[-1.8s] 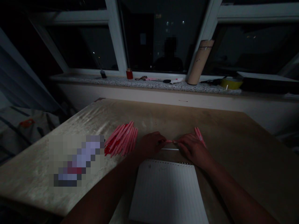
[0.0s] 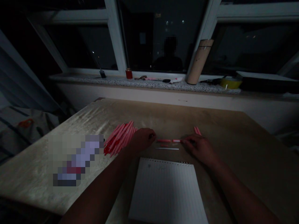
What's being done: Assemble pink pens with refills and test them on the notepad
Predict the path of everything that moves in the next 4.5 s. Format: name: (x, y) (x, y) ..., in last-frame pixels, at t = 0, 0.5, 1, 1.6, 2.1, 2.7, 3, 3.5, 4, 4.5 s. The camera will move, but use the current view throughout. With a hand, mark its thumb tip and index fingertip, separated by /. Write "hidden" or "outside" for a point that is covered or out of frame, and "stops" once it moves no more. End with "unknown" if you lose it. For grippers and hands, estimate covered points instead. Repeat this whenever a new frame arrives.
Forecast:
left hand: (155, 137)/(155, 138) (160, 140)/(157, 141) (160, 143)/(159, 142) (166, 146)/(165, 144) (166, 142)/(164, 143) (168, 143)/(166, 144) (168, 143)/(168, 143) (169, 146)/(169, 144) stops
right hand: (184, 141)/(183, 142) (183, 140)/(181, 141) (183, 141)/(181, 141) (177, 145)/(175, 144) (176, 144)/(174, 144) (176, 145)/(173, 144) (177, 145)/(174, 144) (176, 146)/(172, 146) stops

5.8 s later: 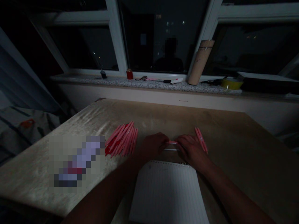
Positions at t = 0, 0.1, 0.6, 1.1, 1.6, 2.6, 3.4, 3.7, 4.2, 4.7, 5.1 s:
pink pen barrel: (174, 142) (174, 142) (174, 143) (174, 142) (176, 141) (184, 137) (183, 138) (183, 141) (183, 141) (182, 143) (180, 143)
white pen refill: (170, 149) (170, 149) (170, 149) (170, 149) (170, 149) (170, 144) (169, 140) (166, 133) (168, 134) (170, 136) (172, 139)
left hand: (168, 145)/(168, 143) (168, 145)/(168, 142) (168, 145)/(169, 142) (165, 144)/(169, 142) (163, 150)/(163, 149) (168, 143)/(166, 142) (166, 136)/(165, 136) (162, 130)/(160, 131) (161, 130)/(160, 131) (164, 132)/(162, 133) (170, 138)/(169, 137)
right hand: (178, 146)/(174, 144) (178, 146)/(174, 143) (178, 146)/(173, 142) (179, 145)/(175, 143) (180, 144)/(176, 143) (185, 139)/(185, 133) (183, 141)/(186, 132) (182, 143)/(181, 137) (183, 143)/(182, 143) (182, 144)/(180, 142) (181, 145)/(178, 142)

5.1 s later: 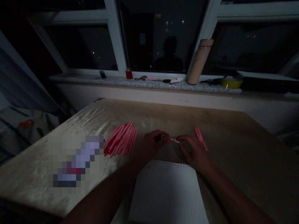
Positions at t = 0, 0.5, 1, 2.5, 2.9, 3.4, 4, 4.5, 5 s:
left hand: (170, 137)/(169, 137) (171, 138)/(171, 138) (173, 145)/(174, 141) (158, 137)/(157, 137) (159, 138)/(159, 138) (160, 138)/(159, 139) (162, 140)/(160, 140) (162, 142)/(160, 142) (164, 143)/(161, 143)

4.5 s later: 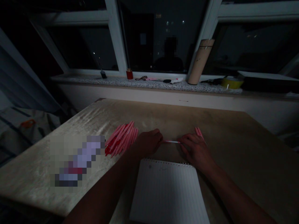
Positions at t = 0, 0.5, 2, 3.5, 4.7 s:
left hand: (162, 142)/(160, 142) (165, 143)/(162, 143) (160, 140)/(160, 141) (165, 139)/(165, 138) (165, 140)/(166, 139)

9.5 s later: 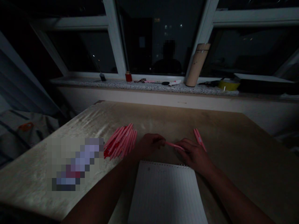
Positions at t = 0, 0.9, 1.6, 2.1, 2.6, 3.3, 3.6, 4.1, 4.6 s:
pink pen barrel: (178, 147) (177, 147) (179, 148) (184, 142) (186, 141) (186, 141) (187, 141) (188, 143) (174, 166)
pink pen front section: (169, 144) (169, 145) (170, 145) (171, 145) (173, 147) (173, 148) (174, 148) (173, 149) (153, 167)
left hand: (164, 142)/(165, 144) (165, 145)/(166, 145) (165, 144)/(166, 147) (166, 150)/(165, 147) (170, 152)/(170, 152) (170, 149)/(170, 157) (171, 150)/(170, 158) (169, 151)/(169, 156) (145, 166)/(150, 161)
right hand: (178, 149)/(174, 148) (178, 149)/(173, 149) (178, 150)/(175, 149) (191, 136)/(185, 140) (194, 132)/(186, 137) (195, 132)/(190, 138) (197, 131)/(190, 138) (182, 142)/(177, 147) (156, 169)/(161, 168)

